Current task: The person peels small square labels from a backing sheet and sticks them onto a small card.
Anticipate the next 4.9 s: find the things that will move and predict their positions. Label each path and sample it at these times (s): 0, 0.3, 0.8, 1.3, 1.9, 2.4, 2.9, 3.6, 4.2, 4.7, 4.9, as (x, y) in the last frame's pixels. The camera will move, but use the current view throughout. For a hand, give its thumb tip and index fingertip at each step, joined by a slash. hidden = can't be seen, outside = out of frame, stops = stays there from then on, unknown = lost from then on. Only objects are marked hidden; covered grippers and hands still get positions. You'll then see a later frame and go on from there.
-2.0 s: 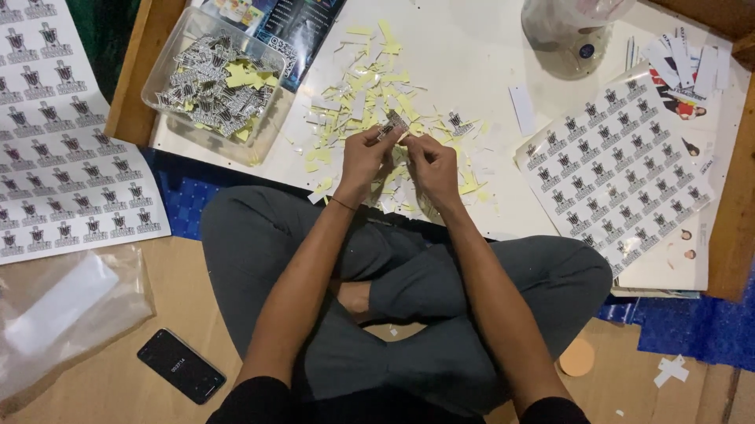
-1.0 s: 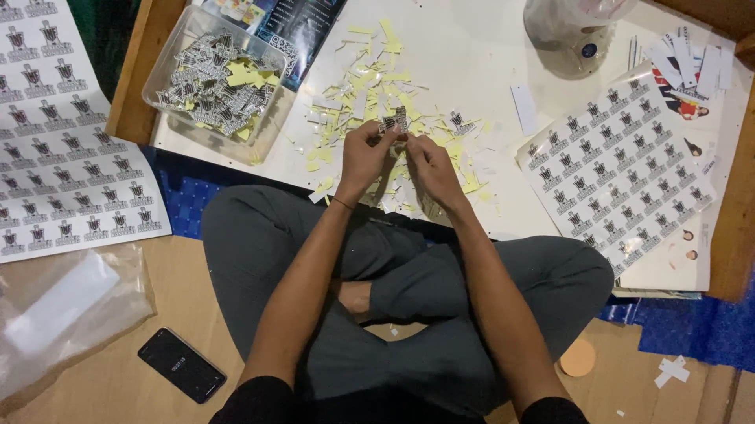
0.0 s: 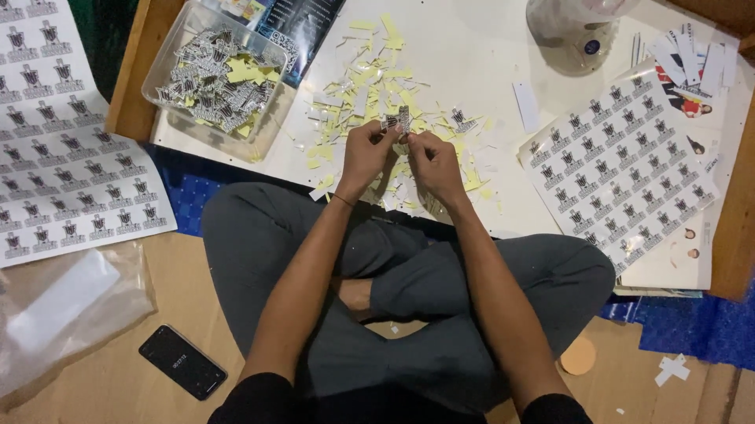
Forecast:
trimmed black-and-white logo sticker: (398, 120) (398, 119) (399, 128) (412, 128) (403, 120) (395, 125) (398, 126) (396, 127) (404, 139) stops
left hand: (396, 126)/(396, 138) (398, 126)/(398, 139) (403, 133)/(402, 125) (411, 140)/(410, 136) (408, 134)/(401, 129) (401, 128)/(391, 123) (405, 133)/(391, 125) (403, 131)/(396, 122) (403, 131)/(398, 122) (409, 137)/(400, 130) (408, 134)/(400, 128)
right hand: (409, 136)/(409, 164) (407, 139)/(402, 156) (412, 137)/(414, 138) (424, 129)/(424, 132) (413, 137)/(415, 138) (414, 136)/(402, 130) (413, 132)/(404, 156) (412, 135)/(405, 156) (419, 132)/(406, 138) (415, 137)/(408, 132) (414, 136)/(404, 142)

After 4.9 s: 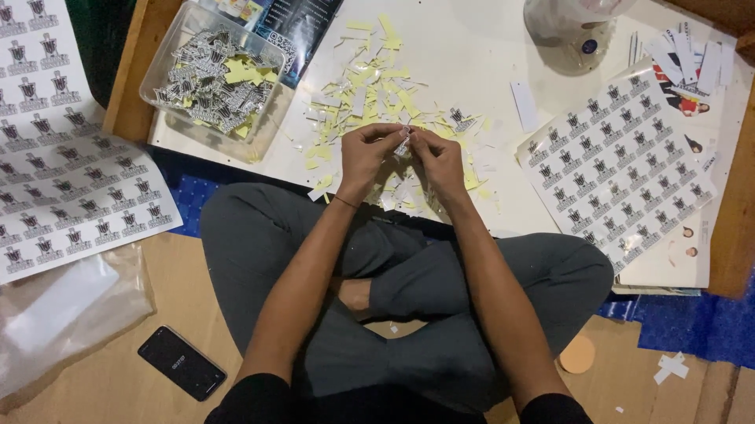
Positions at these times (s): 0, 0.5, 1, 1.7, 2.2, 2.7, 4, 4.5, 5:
trimmed black-and-white logo sticker: (402, 143) (403, 143) (404, 143) (405, 143) (398, 136) (395, 127) (401, 133) (400, 133) (394, 126)
left hand: (406, 132)/(398, 127) (411, 134)/(402, 127) (411, 133)/(403, 128) (412, 136)/(403, 130) (416, 136)/(411, 124) (398, 125)/(398, 124) (406, 129)/(407, 129) (409, 136)/(401, 147) (408, 127)/(405, 138)
right hand: (412, 135)/(402, 141) (411, 135)/(401, 146) (412, 136)/(404, 132) (417, 131)/(408, 126) (417, 131)/(415, 136) (411, 135)/(398, 149) (415, 130)/(401, 150) (414, 130)/(412, 136) (420, 126)/(412, 143)

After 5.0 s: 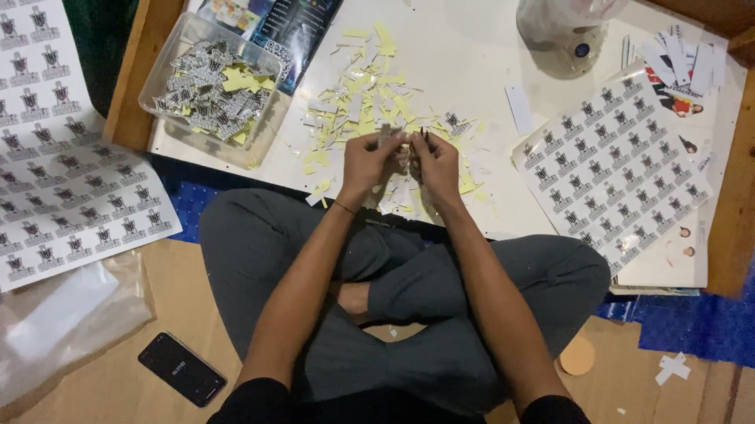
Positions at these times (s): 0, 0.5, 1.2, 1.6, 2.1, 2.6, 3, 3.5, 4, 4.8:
trimmed black-and-white logo sticker: (390, 133) (390, 131) (388, 121) (393, 122) (393, 124) (389, 123) (400, 122) stops
left hand: (405, 134)/(402, 144) (403, 141)/(398, 141) (396, 129)/(395, 137) (398, 132)/(397, 140) (400, 135)/(402, 140) (396, 135)/(397, 141) (403, 137)/(399, 136) (395, 131)/(396, 130) (396, 135)/(397, 134) (396, 135)/(398, 136)
right hand: (416, 132)/(408, 149) (406, 140)/(407, 140) (413, 137)/(393, 142) (413, 132)/(405, 161) (410, 133)/(404, 166) (413, 136)/(401, 147) (412, 136)/(406, 142) (410, 144)/(398, 149) (407, 144)/(397, 157) (404, 150)/(395, 153)

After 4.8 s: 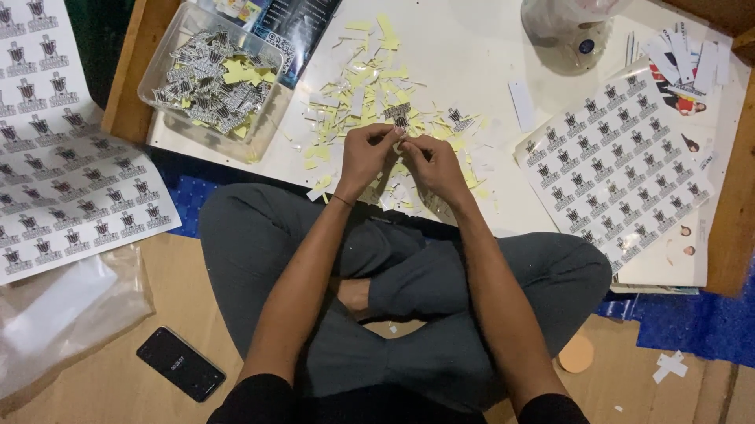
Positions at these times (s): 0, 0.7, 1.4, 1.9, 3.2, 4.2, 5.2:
trimmed black-and-white logo sticker: (398, 114) (407, 126) (404, 109) (312, 66) hidden hidden hidden
small black snips: hidden hidden (457, 132) (503, 154) (469, 127) (522, 124) (497, 149)
square logo sticker with yellow backing: (460, 119) (460, 119) (460, 119) (460, 119) (509, 118) (566, 112) (518, 155)
left hand: (398, 129)/(400, 130) (393, 120)/(397, 124) (405, 113)/(388, 108) (321, 57)/(317, 52) (405, 134)/(385, 112) (385, 121)/(390, 119) (391, 112)/(395, 105)
right hand: (406, 144)/(397, 147) (404, 139)/(407, 145) (438, 123)/(436, 121) (487, 145)/(486, 144) (466, 120)/(472, 117) (509, 109)/(516, 108) (487, 154)/(482, 145)

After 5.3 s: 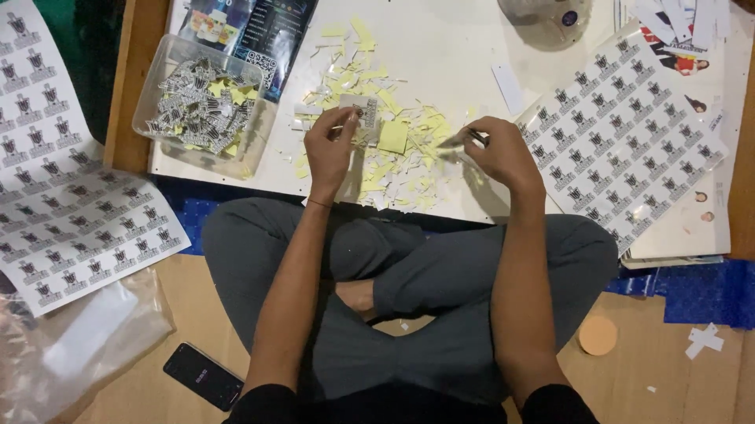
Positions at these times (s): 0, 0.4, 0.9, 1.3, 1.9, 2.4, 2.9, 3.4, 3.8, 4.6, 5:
small black snips: (477, 137) (484, 135) (481, 126) (424, 128) (403, 148) (402, 146) (408, 143) (426, 128) (394, 148) (396, 141) (396, 142)
square white logo sticker: (360, 114) (364, 115) (366, 107) (379, 114) (375, 125) (354, 124) (374, 138) (378, 121) (368, 115) stops
square logo sticker with yellow backing: (454, 140) (460, 145) (448, 121) (406, 143) (386, 143) (371, 157) hidden hidden hidden hidden hidden
left hand: (354, 116)/(356, 107) (362, 124)/(353, 106) (366, 133)/(356, 103) (367, 131)/(363, 110) (375, 132)/(363, 103) (367, 127)/(362, 122) (387, 144)/(376, 126) (381, 134)/(377, 123) (372, 128)/(369, 121) (380, 128)/(369, 148) (382, 125)/(358, 147)
right hand: (468, 145)/(461, 136) (472, 140)/(470, 132) (465, 120)/(463, 113) (410, 117)/(408, 109) (383, 154)/(386, 150) (375, 149)/(379, 139) (383, 145)/(386, 139) (412, 118)/(396, 122) (395, 131)/(382, 150) (399, 127)/(380, 133) (399, 127)/(383, 141)

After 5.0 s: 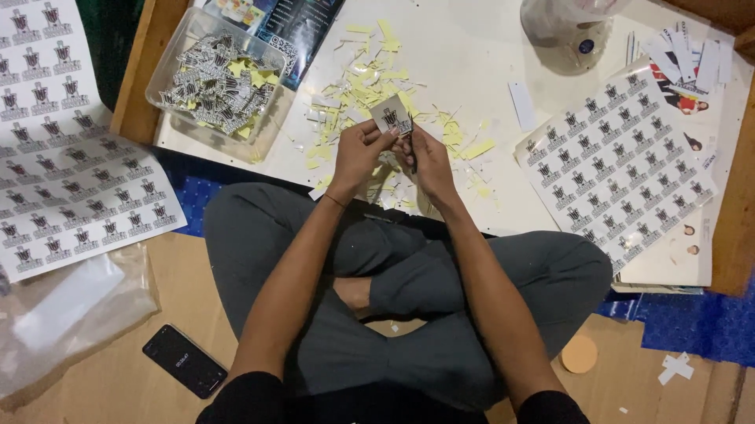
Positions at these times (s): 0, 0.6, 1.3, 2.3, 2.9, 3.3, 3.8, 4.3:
square white logo sticker: (390, 117) (388, 121) (387, 120) (390, 125) (392, 127) (395, 131) (397, 134) (400, 140)
left hand: (405, 125)/(379, 144) (397, 133)/(391, 145) (396, 136)/(395, 130) (397, 133)/(396, 134) (400, 138)/(398, 140) (403, 144)/(401, 146) (406, 148)/(404, 149) (407, 151)/(404, 152)
right hand: (416, 129)/(399, 141) (412, 130)/(392, 146) (412, 133)/(393, 143) (411, 133)/(395, 137) (412, 135)/(403, 127) (415, 134)/(406, 126) (417, 135)/(410, 125) (425, 129)/(414, 118)

